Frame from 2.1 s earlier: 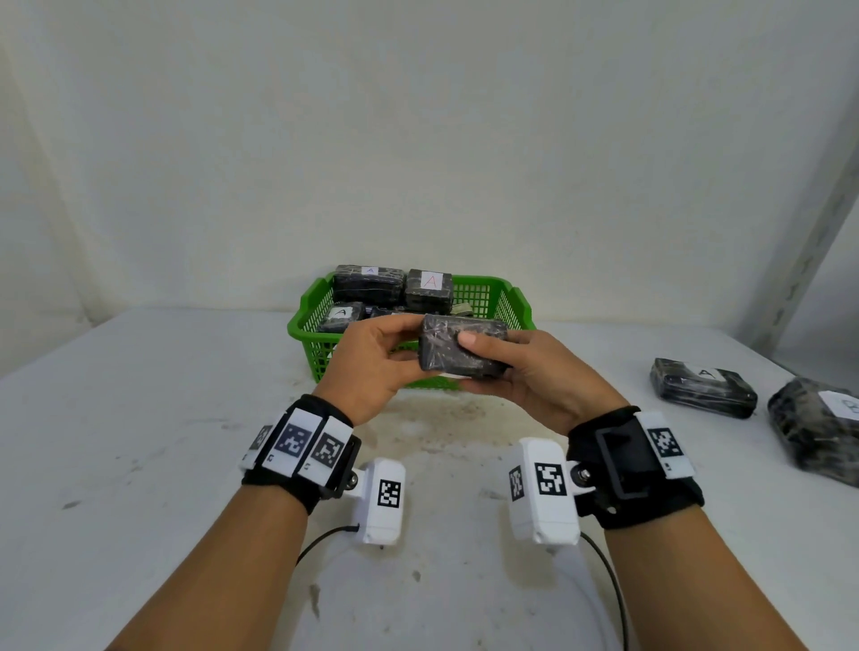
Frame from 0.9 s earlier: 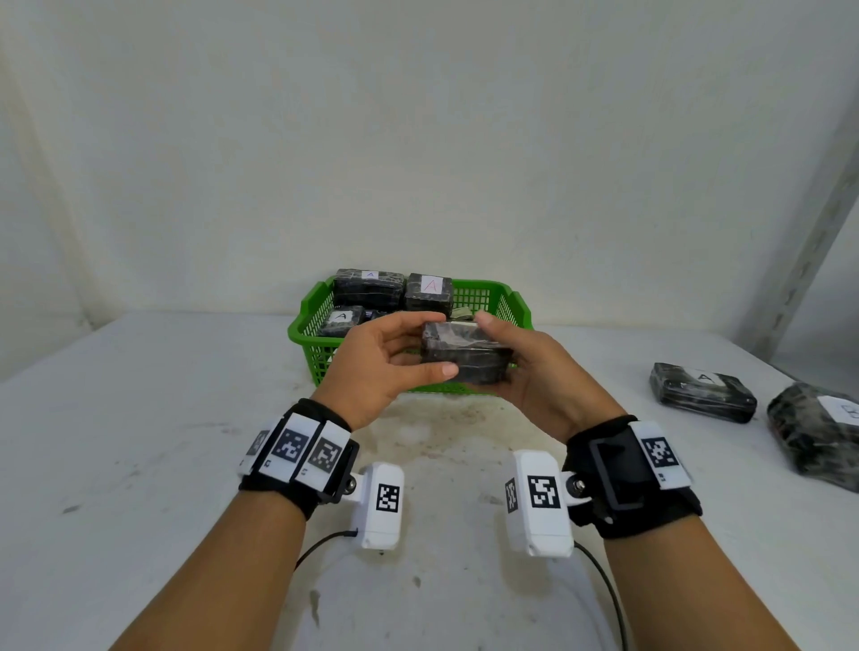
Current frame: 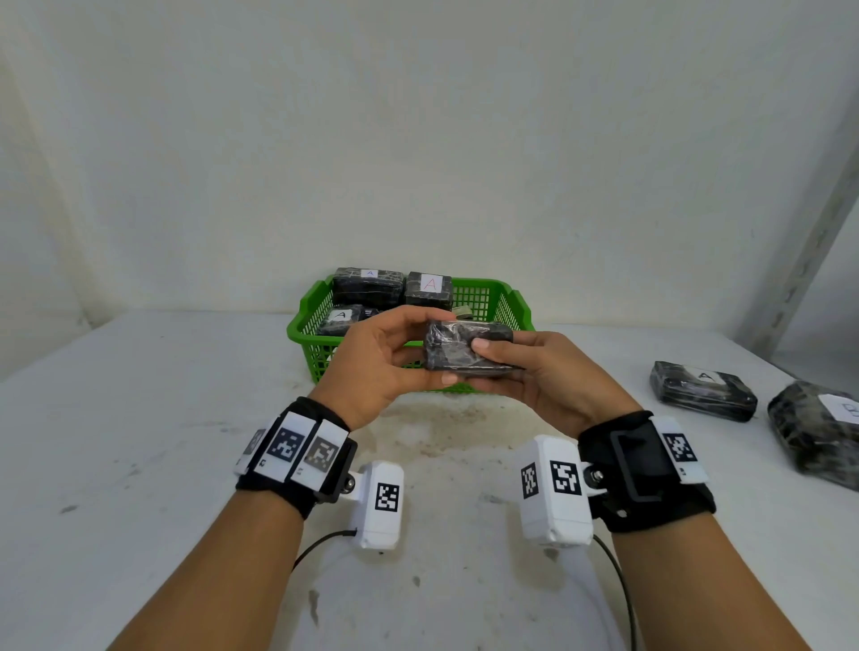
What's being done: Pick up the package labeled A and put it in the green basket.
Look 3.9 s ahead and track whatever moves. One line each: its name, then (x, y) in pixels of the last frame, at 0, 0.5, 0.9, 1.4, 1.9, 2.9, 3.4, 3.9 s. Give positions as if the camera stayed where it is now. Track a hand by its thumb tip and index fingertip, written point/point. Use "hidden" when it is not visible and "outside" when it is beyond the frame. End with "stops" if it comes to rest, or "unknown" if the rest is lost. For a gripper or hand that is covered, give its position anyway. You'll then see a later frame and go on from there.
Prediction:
small black plastic-wrapped package labeled A: (468, 349) (471, 349) (464, 341) (462, 335) (441, 329) (459, 340) stops
left hand: (453, 383)/(449, 320) (455, 387)/(452, 324) (446, 379)/(441, 317) (443, 376)/(436, 313) (462, 361)/(448, 314) (469, 372)/(458, 316) stops
right hand: (477, 345)/(464, 343) (445, 348)/(443, 335) (463, 354)/(450, 336) (486, 310)/(461, 322) (466, 311)/(451, 331) (459, 332)/(449, 339) stops

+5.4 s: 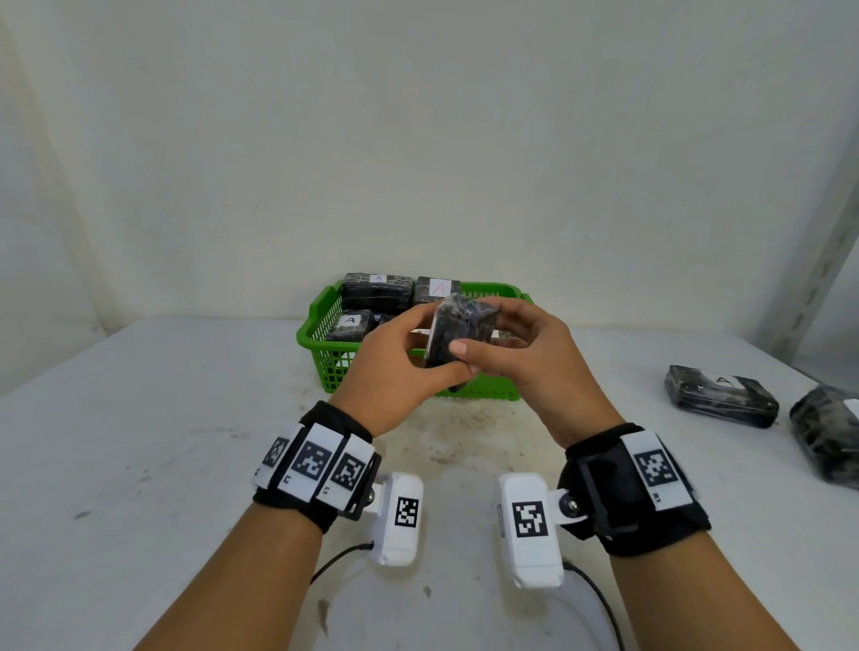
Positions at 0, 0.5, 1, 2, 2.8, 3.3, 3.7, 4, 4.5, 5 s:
small black plastic-wrapped package labeled A: (459, 336) (457, 340) (462, 344) (454, 340) (470, 344) (457, 330) (486, 297) (488, 274) (486, 278) (482, 291)
left hand: (479, 364)/(459, 305) (487, 384)/(456, 318) (485, 384)/(463, 323) (485, 375)/(465, 328) (460, 338)/(461, 315) (433, 322)/(436, 315) (462, 286)/(456, 288) (470, 258)/(466, 270) (471, 270)/(466, 279) (473, 285)/(463, 289)
right hand: (455, 346)/(474, 305) (460, 324)/(440, 329) (462, 341)/(449, 340) (464, 330)/(447, 337) (478, 327)/(465, 335) (469, 342)/(462, 344) (506, 282)/(497, 291) (503, 261)/(502, 270) (500, 270)/(508, 279) (492, 278)/(503, 283)

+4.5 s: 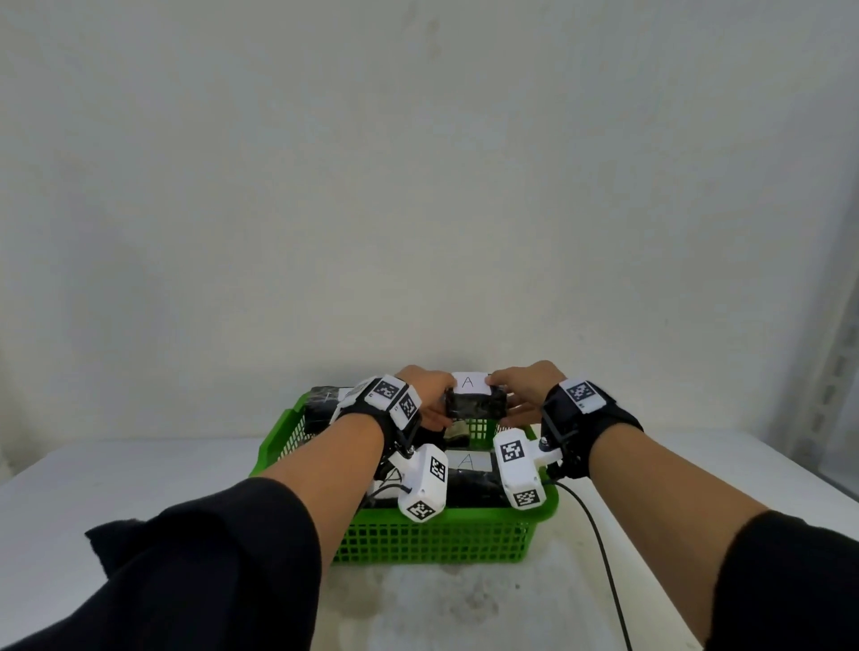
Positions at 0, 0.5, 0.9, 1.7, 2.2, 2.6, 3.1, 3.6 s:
small black plastic-wrapped package labeled A: (474, 396) (469, 411) (465, 418) (467, 420) stops
left hand: (456, 388)/(450, 399) (459, 405)/(448, 409) (455, 409)/(445, 414) (465, 413)/(449, 413) (465, 418)/(444, 416) (460, 415)/(443, 415) (463, 412)/(445, 412) (462, 407)/(448, 409)
right hand: (489, 386)/(499, 397) (480, 394)/(493, 400) (471, 412)/(489, 415) (468, 409)/(490, 405) (467, 416)/(495, 399) (468, 412)/(497, 393) (473, 408)/(499, 395) (484, 392)/(486, 392)

